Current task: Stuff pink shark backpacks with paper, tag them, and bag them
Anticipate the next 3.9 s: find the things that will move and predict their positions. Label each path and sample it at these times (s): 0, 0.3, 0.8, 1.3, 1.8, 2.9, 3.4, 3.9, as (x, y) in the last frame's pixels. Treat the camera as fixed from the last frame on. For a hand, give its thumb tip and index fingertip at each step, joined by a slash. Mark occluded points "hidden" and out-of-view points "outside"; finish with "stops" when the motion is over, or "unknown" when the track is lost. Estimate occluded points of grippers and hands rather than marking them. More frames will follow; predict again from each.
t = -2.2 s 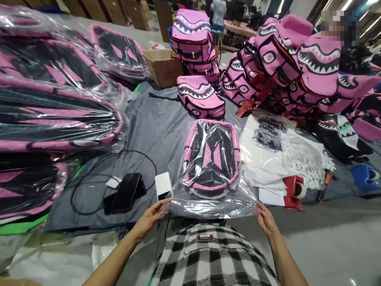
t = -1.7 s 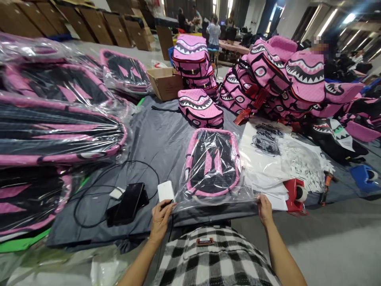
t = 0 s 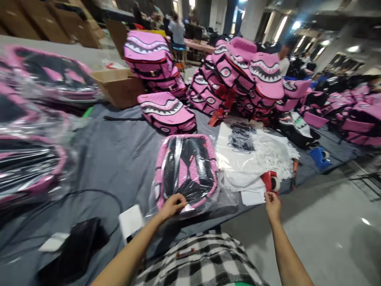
right hand: (263, 191)/(263, 193) (281, 192)/(281, 199) (282, 196)/(283, 204) (224, 192)/(226, 197) (200, 194)/(201, 186) (260, 182)/(262, 185) unknown

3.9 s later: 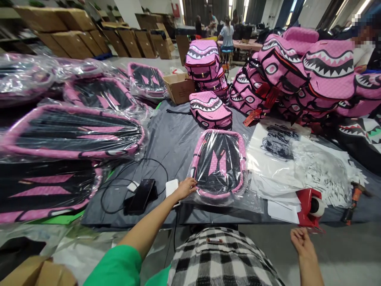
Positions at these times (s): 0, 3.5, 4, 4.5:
pink backpack in clear plastic bag: (218, 164) outside stops
pink shark backpack: (211, 110) (211, 110) (210, 111) (209, 131)
left hand: (197, 189)/(195, 191) (185, 158)/(188, 161) (225, 134)/(225, 128) (216, 149)/(212, 156)

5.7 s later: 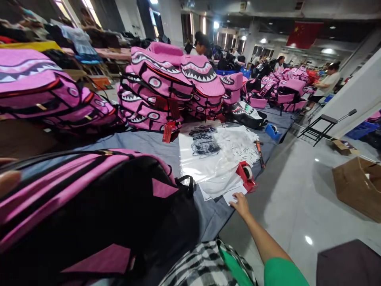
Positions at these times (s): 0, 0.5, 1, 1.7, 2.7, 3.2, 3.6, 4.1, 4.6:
pink shark backpack: hidden hidden (90, 199) (90, 199) (90, 199) (90, 199) (90, 199) (94, 197) (100, 241)
white tissue paper sheet: (235, 195) (234, 194) (230, 206) (209, 214) (138, 245) (25, 157) (49, 168) (46, 193) hidden
right hand: (231, 202)/(232, 198) (230, 194)/(231, 197) (224, 199)/(224, 202) (227, 208)/(224, 200) (159, 208)/(164, 212) outside/(39, 103) (9, 136)/(61, 133) (37, 151)/(46, 161) (114, 228)/(91, 216)

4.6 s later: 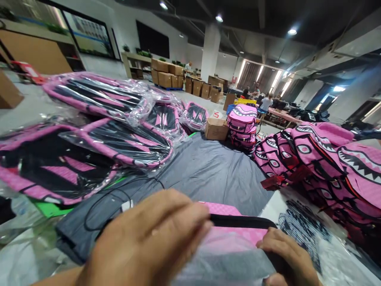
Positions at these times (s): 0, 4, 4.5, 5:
pink shark backpack: (229, 246) (221, 253) (221, 255) (212, 284)
white tissue paper sheet: (223, 261) (233, 229) (236, 236) (232, 276)
right hand: outside/(259, 247) (262, 259)/(271, 253) (275, 285)/(275, 271) outside

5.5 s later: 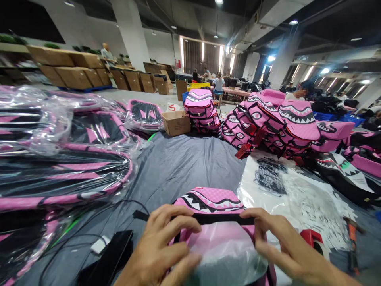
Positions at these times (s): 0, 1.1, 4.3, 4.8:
pink shark backpack: (217, 234) (210, 237) hidden (248, 196)
white tissue paper sheet: (225, 253) (221, 265) hidden (240, 187)
left hand: (194, 251)/(193, 261) (208, 245)/(201, 257) unknown
right hand: (250, 245)/(239, 220) (242, 263)/(217, 276) unknown

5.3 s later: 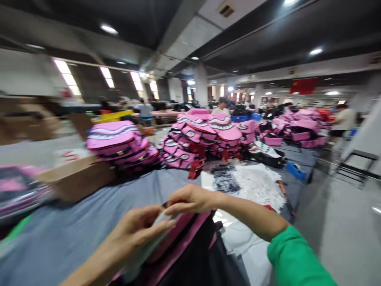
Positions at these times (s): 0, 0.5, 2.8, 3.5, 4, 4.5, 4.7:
pink shark backpack: (182, 254) (168, 269) (176, 260) (152, 280) (148, 284) (153, 279) (150, 283)
white tissue paper sheet: (152, 237) (165, 229) (168, 207) (168, 214) (164, 214) (169, 213) (164, 217)
left hand: (176, 224)/(164, 234) (165, 234)/(162, 223) (173, 173)/(179, 199) (182, 189)/(181, 205) (182, 185)/(178, 203) unknown
right hand: (161, 217)/(172, 215) (179, 204)/(183, 209) (227, 194)/(229, 203) (174, 192)/(185, 194) (172, 202)/(181, 199) (170, 202)/(182, 206) (178, 198)/(188, 202)

